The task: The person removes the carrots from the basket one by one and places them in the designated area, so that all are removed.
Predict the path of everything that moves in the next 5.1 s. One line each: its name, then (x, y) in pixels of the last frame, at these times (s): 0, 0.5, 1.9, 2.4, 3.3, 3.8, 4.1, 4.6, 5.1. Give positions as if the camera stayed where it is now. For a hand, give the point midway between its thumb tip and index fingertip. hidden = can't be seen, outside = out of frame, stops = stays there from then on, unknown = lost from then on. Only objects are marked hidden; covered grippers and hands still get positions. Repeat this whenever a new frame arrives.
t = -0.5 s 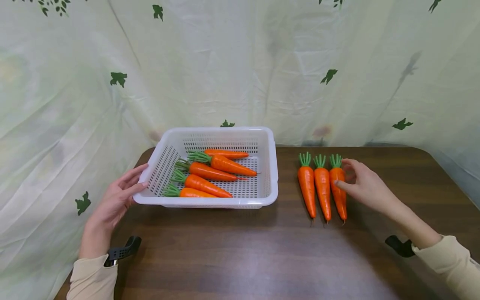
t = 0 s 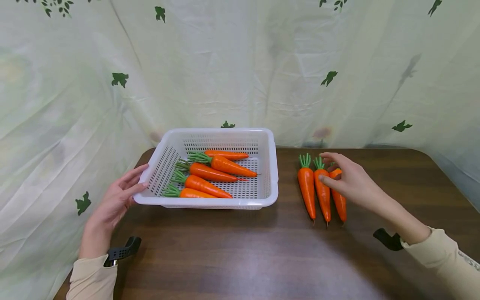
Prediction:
orange carrot with green top: (228, 167) (228, 167) (228, 167) (228, 167) (228, 168) (228, 174) (227, 173) (227, 162) (233, 153)
right hand: (311, 166) (286, 164) (229, 152) (220, 158) (216, 164) (216, 169) (215, 168) (214, 156) (222, 144)

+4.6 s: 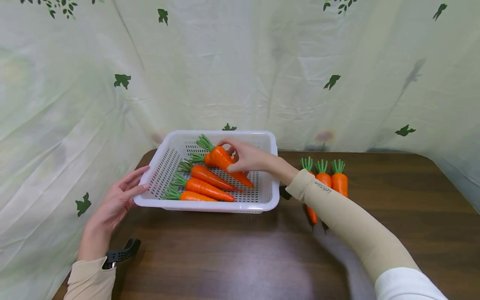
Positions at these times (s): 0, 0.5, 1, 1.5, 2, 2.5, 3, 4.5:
orange carrot with green top: (228, 164) (235, 156) (248, 153) (261, 157) (276, 166) (290, 171) (314, 174) (365, 194)
right hand: (215, 158) (224, 147) (238, 143) (251, 145) (265, 153) (279, 159) (304, 162) (355, 183)

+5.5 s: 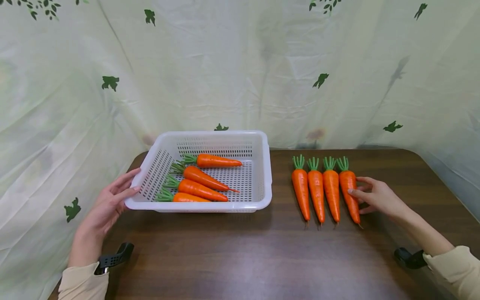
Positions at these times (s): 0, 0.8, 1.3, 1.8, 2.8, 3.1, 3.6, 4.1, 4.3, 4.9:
orange carrot with green top: (349, 193) (351, 193) (351, 202) stops
right hand: (344, 185) (346, 186) (351, 180) (342, 175) (291, 167) (282, 166) (265, 167) (240, 157) (228, 152) (200, 141)

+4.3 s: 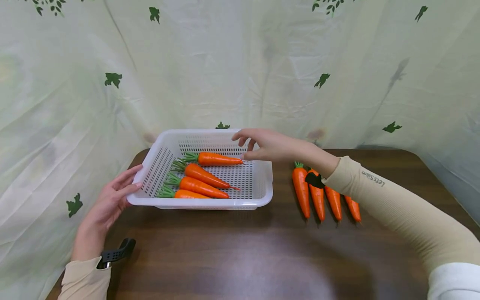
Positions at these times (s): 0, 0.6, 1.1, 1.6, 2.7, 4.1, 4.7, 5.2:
orange carrot with green top: (216, 159) (216, 159) (216, 159) (215, 160) (209, 163) (219, 145) (240, 148) (263, 151)
right hand: (230, 150) (202, 139) (194, 143) (196, 153) (193, 156) (207, 130) (228, 132) (251, 135)

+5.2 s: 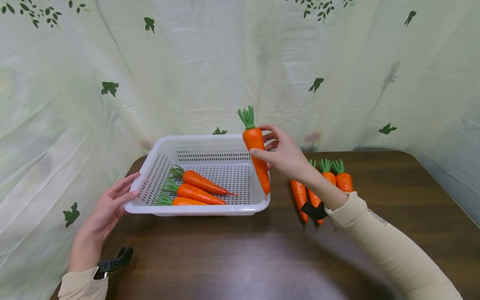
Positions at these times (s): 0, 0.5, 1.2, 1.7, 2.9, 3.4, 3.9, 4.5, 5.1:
orange carrot with green top: (258, 156) (289, 156) (326, 167) (354, 177) (364, 190) (366, 200) stops
right hand: (246, 140) (277, 142) (314, 154) (342, 164) (353, 179) (355, 170) (332, 166) (293, 168) (258, 169)

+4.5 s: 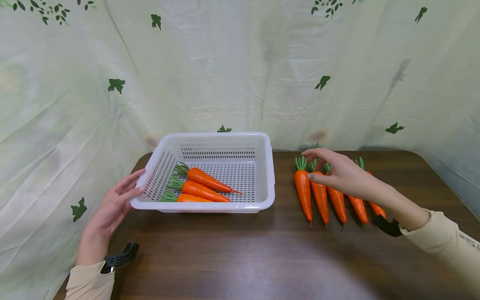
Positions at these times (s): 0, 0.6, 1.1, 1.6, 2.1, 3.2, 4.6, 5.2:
orange carrot with dark green top and thin root: (204, 179) (204, 179) (204, 179) (204, 179) (204, 179) (207, 178) (213, 148) (234, 142)
right hand: (298, 166) (263, 167) (226, 158) (197, 147) (182, 156) (195, 175) (199, 140) (222, 132)

